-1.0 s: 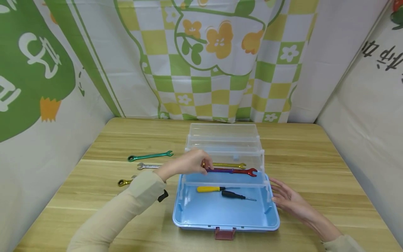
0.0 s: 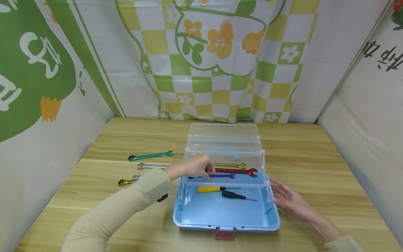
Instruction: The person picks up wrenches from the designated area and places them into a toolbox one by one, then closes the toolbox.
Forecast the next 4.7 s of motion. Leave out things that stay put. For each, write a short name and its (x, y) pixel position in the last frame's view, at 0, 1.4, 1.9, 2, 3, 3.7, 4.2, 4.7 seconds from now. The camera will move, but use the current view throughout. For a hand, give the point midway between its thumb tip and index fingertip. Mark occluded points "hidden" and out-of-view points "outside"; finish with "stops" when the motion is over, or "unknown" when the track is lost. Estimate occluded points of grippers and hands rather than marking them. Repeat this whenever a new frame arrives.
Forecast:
left hand: (207, 176) (207, 174) (206, 172) (205, 171) (179, 167) (162, 174) (156, 177) (150, 178)

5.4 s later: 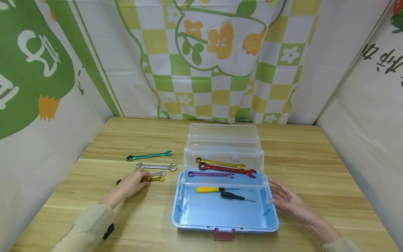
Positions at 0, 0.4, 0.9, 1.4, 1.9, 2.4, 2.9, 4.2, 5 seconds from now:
gold ratchet wrench: (142, 181) (142, 180) (142, 180) (141, 180) (140, 181) (140, 179) (143, 177) (160, 169) (185, 162)
left hand: (146, 179) (146, 178) (146, 178) (146, 179) (145, 181) (146, 180) (147, 176) (162, 170) (186, 162)

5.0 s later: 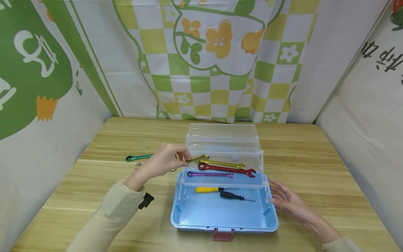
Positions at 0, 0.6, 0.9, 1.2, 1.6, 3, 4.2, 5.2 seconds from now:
gold ratchet wrench: (184, 162) (204, 159) (213, 163) (215, 169) (216, 174) (216, 179) stops
left hand: (185, 162) (207, 159) (215, 163) (218, 169) (219, 174) (219, 178) (220, 178) (202, 169)

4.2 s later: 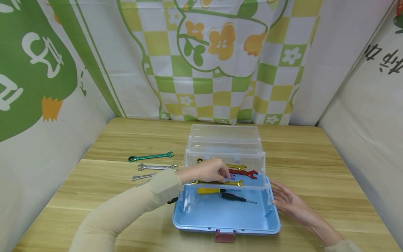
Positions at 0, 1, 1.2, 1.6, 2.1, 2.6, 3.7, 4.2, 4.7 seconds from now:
left hand: (222, 179) (205, 170) (195, 167) (177, 165) (162, 166) (155, 169) (152, 173) stops

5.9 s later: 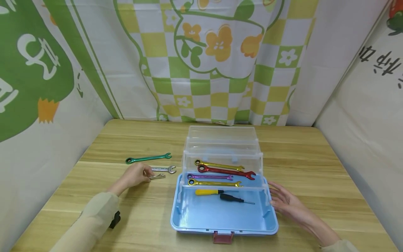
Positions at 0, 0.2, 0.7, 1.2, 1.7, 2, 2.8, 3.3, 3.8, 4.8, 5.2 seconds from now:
small silver open-end wrench: (148, 178) (148, 176) (148, 168) (153, 159) (159, 153) (166, 148) (191, 142) (205, 142) (215, 145) (217, 152) (215, 153)
left hand: (148, 177) (148, 175) (148, 168) (151, 160) (158, 152) (165, 147) (188, 141) (202, 141) (213, 144) (216, 152) (215, 152)

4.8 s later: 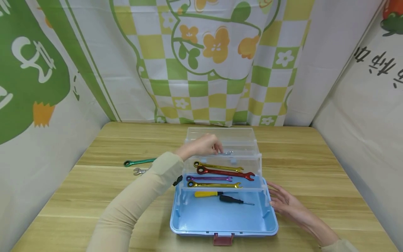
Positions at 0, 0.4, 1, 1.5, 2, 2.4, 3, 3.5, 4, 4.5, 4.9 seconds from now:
left hand: (214, 153) (214, 153) (214, 153) (211, 147) (199, 145) (187, 147) (168, 151) (157, 155) (153, 162) (153, 166) (153, 168)

